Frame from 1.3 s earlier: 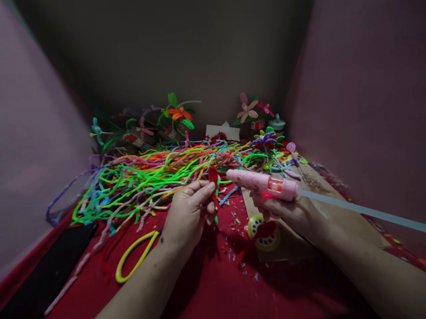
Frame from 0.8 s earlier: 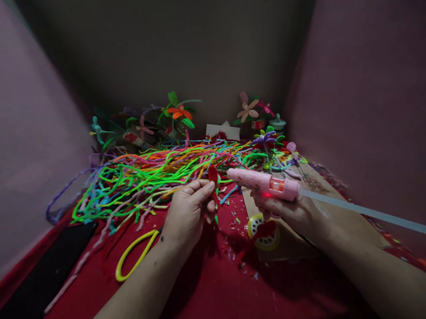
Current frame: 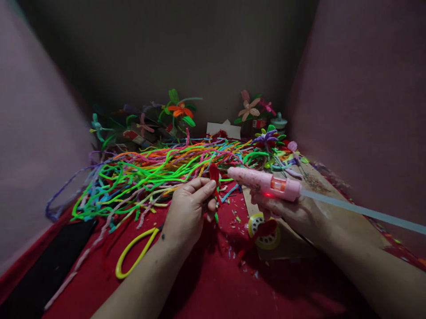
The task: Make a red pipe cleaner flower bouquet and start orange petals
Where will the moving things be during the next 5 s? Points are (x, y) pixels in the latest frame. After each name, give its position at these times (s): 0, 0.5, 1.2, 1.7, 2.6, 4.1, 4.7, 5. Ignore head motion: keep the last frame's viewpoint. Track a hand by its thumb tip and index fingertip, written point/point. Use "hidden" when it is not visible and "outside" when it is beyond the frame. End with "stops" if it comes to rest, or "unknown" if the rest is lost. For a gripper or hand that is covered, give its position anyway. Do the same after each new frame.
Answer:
right hand: (259, 199)/(246, 183) (260, 201)/(249, 197) (260, 201)/(247, 187) (261, 202)/(246, 184) (258, 204)/(241, 179) (257, 202)/(239, 178) (255, 205)/(236, 179) (257, 205)/(241, 180)

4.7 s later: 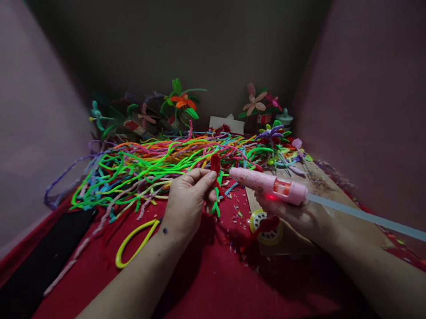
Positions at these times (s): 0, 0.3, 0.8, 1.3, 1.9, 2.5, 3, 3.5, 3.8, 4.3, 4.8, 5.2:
pink hot glue gun: (271, 185) (274, 185) (273, 186) (274, 188) (274, 187) (313, 183) (332, 236) (323, 227) (327, 207) (330, 195) (338, 194) (352, 206)
red pipe cleaner petal: (216, 164) (216, 165) (215, 164) (214, 164) (215, 165) (215, 166) (232, 173) (238, 178) (227, 170) (223, 168) (228, 169) (231, 172)
left hand: (219, 173)/(216, 182) (219, 172)/(218, 181) (219, 173)/(217, 181) (218, 173)/(217, 181) (219, 173)/(217, 182) (221, 174)/(215, 180) (236, 184)/(229, 190) (239, 189)/(233, 195) (232, 182)/(224, 184) (229, 180)/(221, 180) (232, 182)/(225, 183) (235, 185)/(228, 187)
right hand: (261, 199)/(242, 172) (262, 200)/(246, 174) (262, 200)/(241, 174) (260, 202)/(242, 175) (261, 200)/(240, 174) (287, 190)/(274, 160) (293, 236)/(265, 196) (288, 230)/(268, 192) unknown

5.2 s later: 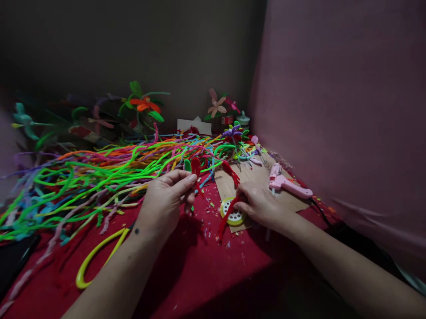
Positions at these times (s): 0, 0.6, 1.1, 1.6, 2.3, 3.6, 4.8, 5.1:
red pipe cleaner petal: (196, 167) (208, 176) (206, 177) (201, 174) (206, 176) (208, 180) (208, 180) (205, 177)
red pipe cleaner petal: (232, 206) (223, 178) (218, 174) (218, 174) (217, 175) (216, 178) (216, 178) (213, 176)
left hand: (200, 178)/(195, 181) (210, 187)/(207, 190) (210, 189)/(206, 189) (212, 183)/(205, 181) (209, 185)/(206, 191) (210, 189)/(208, 194) (209, 188)/(208, 192) (208, 186)/(206, 191)
right hand: (237, 204)/(237, 202) (228, 184)/(227, 177) (212, 185)/(214, 181) (212, 182)/(212, 181) (214, 184)/(216, 191) (213, 187)/(218, 194) (208, 193)/(212, 188) (209, 192)/(211, 195)

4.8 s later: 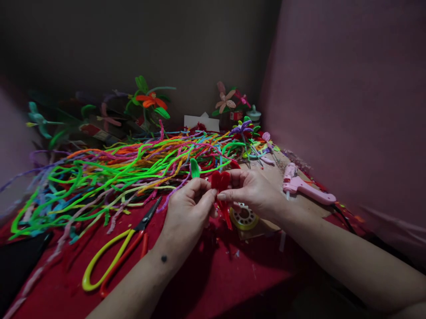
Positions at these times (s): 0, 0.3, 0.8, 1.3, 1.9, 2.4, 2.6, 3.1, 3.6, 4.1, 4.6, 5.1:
red pipe cleaner petal: (216, 182) (212, 179) (211, 179) (216, 187) (214, 187) (215, 189) (215, 189) (214, 186) (207, 169) (209, 176) (214, 178) (212, 179)
red pipe cleaner petal: (225, 181) (222, 178) (220, 182) (221, 189) (220, 189) (219, 190) (219, 190) (218, 189) (212, 170) (214, 175) (218, 178) (216, 179)
left hand: (217, 191)/(216, 196) (216, 188)/(214, 194) (215, 184)/(209, 182) (211, 188)/(213, 185) (208, 188)/(212, 188) (210, 190)/(213, 191) (211, 190)/(213, 190) (209, 188)/(210, 188) (202, 178)/(190, 160) (202, 186)/(201, 179) (202, 192)/(209, 184) (201, 189)/(208, 185)
right hand: (216, 198)/(220, 190) (217, 196)/(219, 199) (217, 193)/(221, 203) (221, 198)/(223, 210) (221, 191)/(225, 189) (221, 194)/(227, 191) (220, 196)/(228, 193) (219, 196)/(224, 193) (212, 175)/(218, 175) (225, 179)/(218, 180) (229, 181)/(225, 183) (226, 182)/(222, 183)

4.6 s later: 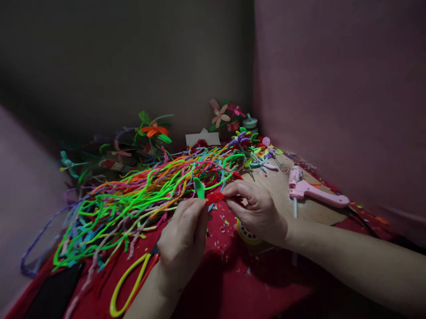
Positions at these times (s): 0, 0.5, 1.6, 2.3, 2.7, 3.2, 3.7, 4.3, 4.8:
red pipe cleaner petal: (213, 198) (212, 199) (211, 201) (212, 202) (213, 200) (215, 190) (216, 198) (259, 137) (260, 136)
red pipe cleaner petal: (217, 198) (216, 198) (215, 202) (216, 203) (217, 200) (219, 191) (220, 199) (262, 136) (262, 135)
red pipe cleaner petal: (237, 176) (237, 176) (237, 176) (237, 176) (237, 176) (237, 176) (237, 176) (241, 180) (250, 188)
left hand: (204, 213)/(209, 206) (203, 210)/(208, 206) (204, 205)/(206, 206) (204, 207)/(206, 206) (206, 205)/(202, 197) (213, 203)/(209, 201) (218, 207)/(214, 208) (252, 186)/(248, 194) (246, 191)/(246, 201)
right hand: (228, 199)/(224, 202) (227, 199)/(222, 202) (220, 206)/(224, 201) (222, 209)/(224, 203) (222, 205)/(225, 200) (222, 203)/(227, 192) (216, 213)/(220, 206) (252, 149)/(255, 147) (253, 147)/(255, 147)

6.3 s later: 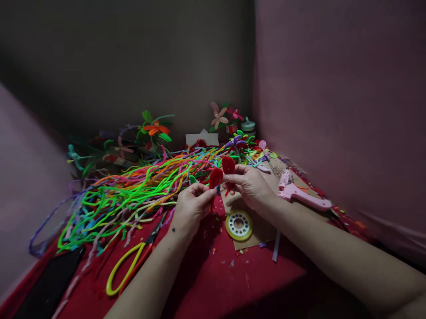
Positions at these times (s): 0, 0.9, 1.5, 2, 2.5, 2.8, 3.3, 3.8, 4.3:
red pipe cleaner petal: (228, 166) (226, 166) (219, 168) (219, 168) (219, 172) (214, 176) (217, 175) (215, 177) (213, 185)
red pipe cleaner petal: (230, 165) (228, 165) (221, 167) (221, 168) (221, 172) (216, 176) (219, 174) (217, 177) (216, 185)
red pipe cleaner petal: (216, 178) (215, 181) (200, 173) (204, 173) (212, 176) (211, 176) (214, 175) (213, 176) (211, 184)
left hand: (220, 189)/(208, 193) (222, 193)/(224, 193) (212, 186)/(210, 187) (213, 189)/(213, 188) (218, 193)/(221, 196) (215, 193)/(220, 199) (213, 193)/(218, 200) (214, 194)/(220, 199) (215, 196)/(219, 203)
right hand: (222, 176)/(229, 173) (221, 179)/(223, 175) (222, 179)/(221, 177) (223, 179)/(224, 174) (222, 180)/(223, 172) (220, 185)/(220, 179) (219, 187)/(219, 182) (218, 190)/(216, 184) (217, 196)/(215, 190)

